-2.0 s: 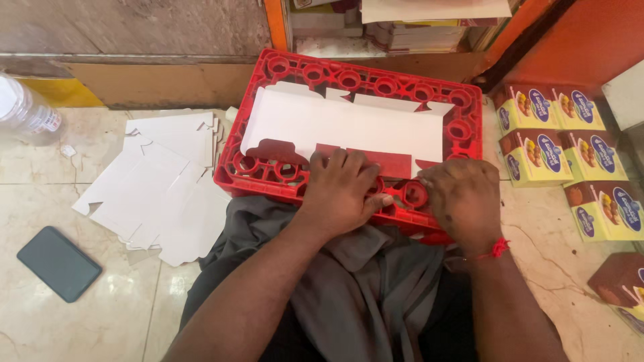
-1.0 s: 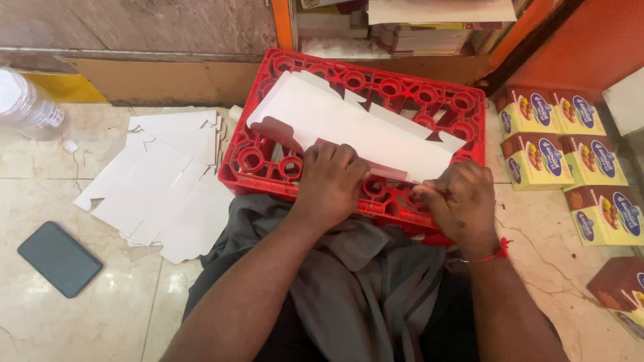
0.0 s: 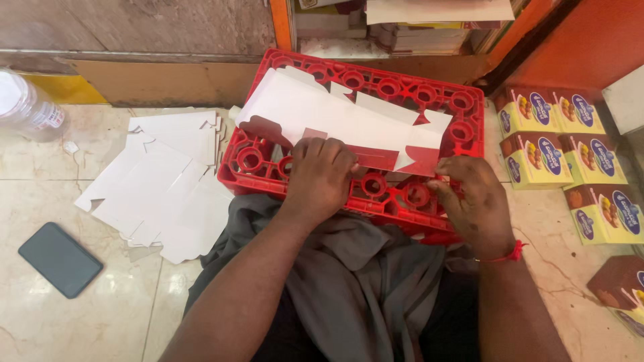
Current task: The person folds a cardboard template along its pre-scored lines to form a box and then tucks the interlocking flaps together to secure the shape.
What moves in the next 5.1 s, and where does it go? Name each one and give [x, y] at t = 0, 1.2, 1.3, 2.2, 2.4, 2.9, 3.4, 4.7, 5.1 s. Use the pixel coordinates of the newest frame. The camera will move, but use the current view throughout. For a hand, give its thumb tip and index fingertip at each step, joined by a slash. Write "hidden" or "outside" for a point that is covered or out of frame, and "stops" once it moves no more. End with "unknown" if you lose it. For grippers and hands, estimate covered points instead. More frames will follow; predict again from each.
yellow and maroon cardboard box template: [344, 123] [365, 178] [365, 177] [436, 157] [430, 162] [461, 206] [418, 175] [458, 158] [467, 162]
left hand: [355, 164]/[352, 159] [350, 163]/[315, 131] [344, 166]/[320, 138] [377, 165]/[411, 134] [380, 181]/[426, 159] [462, 271]/[452, 176] [396, 167]/[396, 127] [389, 178]/[395, 152] [431, 189]/[393, 137]
right hand: [428, 185]/[443, 169] [302, 318]/[313, 304] [308, 327]/[316, 308] [404, 166]/[472, 114] [417, 178]/[432, 137] [485, 143]/[481, 168] [420, 164]/[446, 123] [506, 134]/[491, 128] [540, 138]/[521, 133]

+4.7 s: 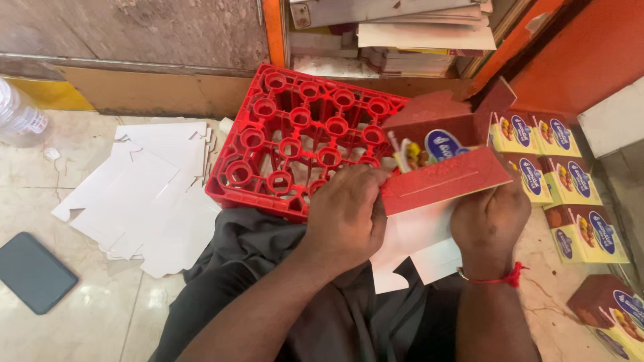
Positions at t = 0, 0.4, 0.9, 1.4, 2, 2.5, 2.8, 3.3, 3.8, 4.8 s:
yellow and maroon cardboard box template: [443, 181] [451, 186] [444, 168] [396, 149] [412, 185] [432, 179] [366, 152] [350, 140] [358, 145] [360, 179]
left hand: [376, 198]/[383, 174] [416, 211]/[381, 160] [382, 182]/[392, 183] [400, 189]/[391, 193] [466, 280]/[452, 250] [379, 178]/[340, 123] [330, 158]/[317, 123] [385, 185]/[375, 143] [395, 195]/[390, 160] [393, 263]/[369, 236]
right hand: [487, 160]/[474, 152] [519, 164]/[501, 158] [506, 167]/[502, 153] [451, 190]/[436, 171] [533, 187]/[503, 177] [539, 220]/[492, 172] [449, 228]/[425, 181] [438, 193]/[452, 185] [440, 196]/[453, 195] [418, 190]/[459, 144]

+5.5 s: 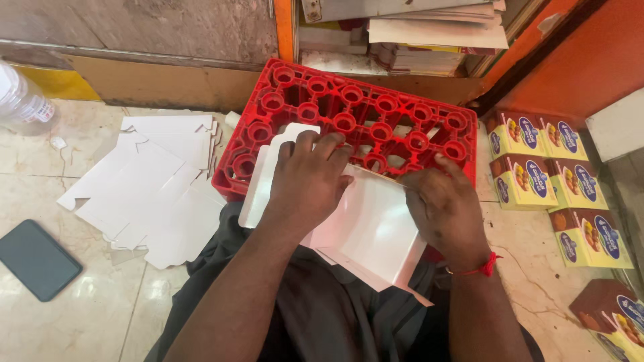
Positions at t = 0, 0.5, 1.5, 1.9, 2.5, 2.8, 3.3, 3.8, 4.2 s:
yellow and maroon cardboard box template: [352, 216] [364, 217] [359, 228] [387, 113] [437, 106] [438, 111] [460, 121] [440, 118] [444, 119]
left hand: [349, 184]/[347, 152] [358, 159]/[347, 153] [393, 186]/[391, 173] [422, 206]/[406, 166] [381, 190]/[387, 179] [383, 194]/[392, 176] [374, 190]/[383, 171] [380, 171]/[381, 160] [377, 181]/[389, 153]
right hand: [410, 188]/[406, 182] [432, 185]/[437, 179] [419, 196]/[415, 188] [446, 179]/[450, 150] [438, 177]/[443, 141] [425, 168]/[433, 145] [471, 157]/[460, 147] [418, 165]/[433, 149] [413, 170]/[430, 155]

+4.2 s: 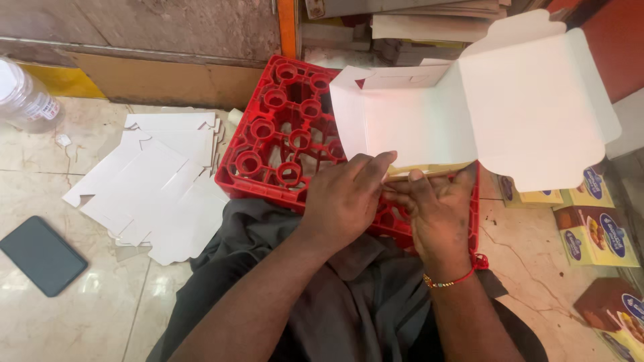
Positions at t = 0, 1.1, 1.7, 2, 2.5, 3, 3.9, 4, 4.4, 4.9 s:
yellow and maroon cardboard box template: [448, 116] [438, 113] [429, 136] [423, 154] [360, 112] [352, 114] [374, 114] [374, 114] [386, 118] [381, 123]
left hand: [379, 179]/[392, 150] [380, 190]/[398, 160] [327, 130]/[337, 134] [375, 190]/[375, 152] [358, 153]/[340, 134] [347, 145]/[335, 136] [373, 170]/[350, 139] [375, 169]/[349, 137] [380, 175]/[356, 137] [368, 155]/[358, 141]
right hand: [416, 168]/[434, 152] [405, 173]/[427, 154] [463, 180]/[467, 132] [483, 169]/[460, 143] [460, 167]/[465, 149] [410, 181]/[410, 173] [404, 179]/[410, 177] [403, 178]/[410, 175] [394, 180]/[400, 173] [421, 165]/[456, 147]

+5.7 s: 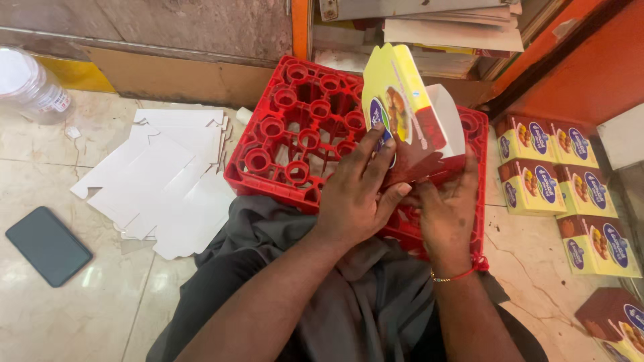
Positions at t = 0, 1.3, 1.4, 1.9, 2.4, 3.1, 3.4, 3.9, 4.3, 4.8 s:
yellow and maroon cardboard box template: [413, 121] [385, 133] [389, 133] [411, 136] [419, 131] [409, 156] [389, 173] [393, 173] [391, 176] [407, 151]
left hand: [410, 185]/[391, 138] [366, 152]/[342, 116] [376, 157]/[358, 116] [409, 196]/[408, 157] [429, 215]/[420, 171] [367, 152]/[343, 120] [386, 164]/[356, 130] [388, 170]/[359, 133] [384, 162]/[369, 136] [414, 200]/[389, 129]
right hand: [422, 174]/[464, 144] [395, 196]/[413, 163] [393, 199]/[411, 165] [414, 186]/[421, 148] [447, 171]/[431, 152] [402, 198]/[433, 153] [387, 206]/[426, 161] [382, 210]/[417, 153] [368, 237]/[398, 162] [436, 187]/[418, 151]

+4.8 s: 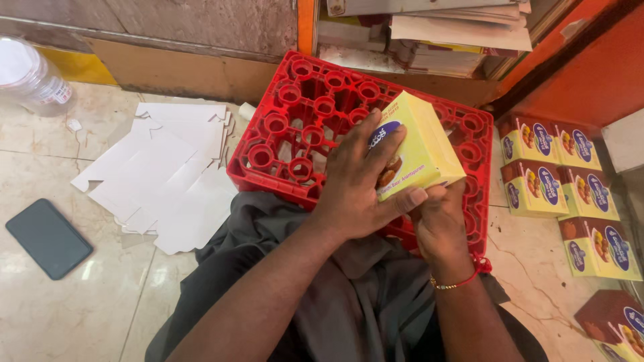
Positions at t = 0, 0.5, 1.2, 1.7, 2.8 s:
yellow and maroon cardboard box template: [415, 149] [410, 158] [410, 166] [413, 167] [402, 146]
left hand: [420, 198]/[397, 126] [411, 198]/[416, 160] [397, 205]/[379, 149] [401, 208]/[392, 162] [383, 171]/[380, 143]
right hand: [443, 186]/[424, 149] [441, 176]/[445, 160] [440, 192]/[450, 173] [441, 200]/[449, 183] [421, 185]/[440, 147]

